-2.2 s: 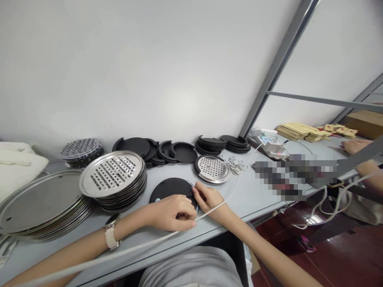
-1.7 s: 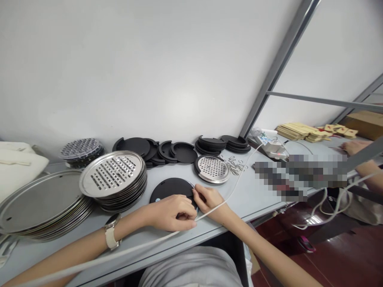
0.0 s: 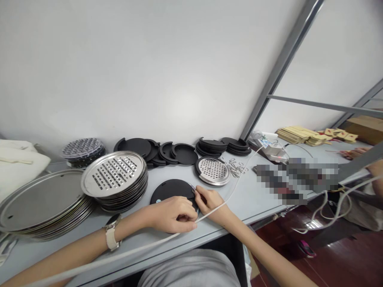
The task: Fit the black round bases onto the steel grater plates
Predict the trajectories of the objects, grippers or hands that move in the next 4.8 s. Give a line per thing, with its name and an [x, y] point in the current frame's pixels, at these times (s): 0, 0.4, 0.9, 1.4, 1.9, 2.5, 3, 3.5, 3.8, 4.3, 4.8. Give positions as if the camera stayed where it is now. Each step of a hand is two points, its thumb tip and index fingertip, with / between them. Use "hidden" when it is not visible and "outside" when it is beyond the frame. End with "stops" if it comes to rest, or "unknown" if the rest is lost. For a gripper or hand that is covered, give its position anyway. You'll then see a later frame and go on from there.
right hand: [196, 194]/[198, 201] [195, 193]/[196, 199] [195, 190]/[198, 197] [196, 190]/[200, 198] [197, 189]/[200, 195] [197, 187]/[194, 188] [194, 190]/[194, 192] [195, 191]/[193, 191] [195, 191]/[194, 190] [194, 192]/[197, 192] [195, 191]/[197, 193]

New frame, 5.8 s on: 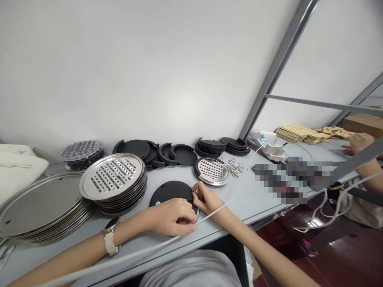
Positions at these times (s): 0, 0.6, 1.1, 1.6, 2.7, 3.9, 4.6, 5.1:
right hand: [194, 196]/[193, 192] [196, 196]/[195, 196] [198, 188]/[198, 185] [198, 187]/[199, 186] [195, 190]/[194, 192] [195, 191]/[195, 194] [195, 195]/[192, 193] [192, 197]/[189, 195]

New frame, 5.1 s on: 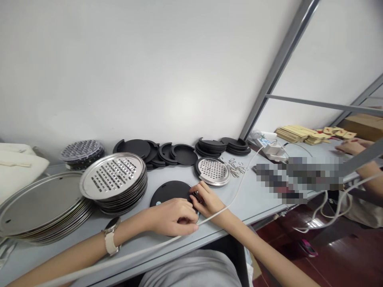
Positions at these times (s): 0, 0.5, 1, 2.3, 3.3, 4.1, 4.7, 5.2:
right hand: [193, 197]/[190, 194] [196, 195]/[188, 195] [198, 196]/[189, 195] [189, 199]/[190, 193] [190, 202]/[191, 197] [189, 202]/[191, 194] [190, 201]/[191, 195] [197, 190]/[194, 191]

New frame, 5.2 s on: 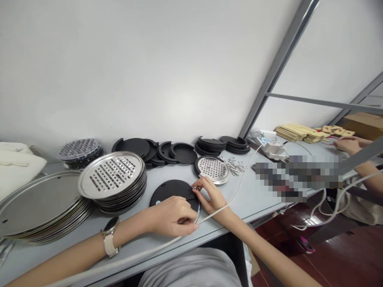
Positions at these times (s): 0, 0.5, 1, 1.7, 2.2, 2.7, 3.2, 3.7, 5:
right hand: [197, 189]/[194, 189] [194, 192]/[198, 192] [201, 184]/[195, 185] [194, 190]/[191, 190] [195, 190]/[194, 193] [194, 190]/[198, 194] [190, 199]/[199, 197] [189, 199]/[197, 196] [189, 199]/[194, 193]

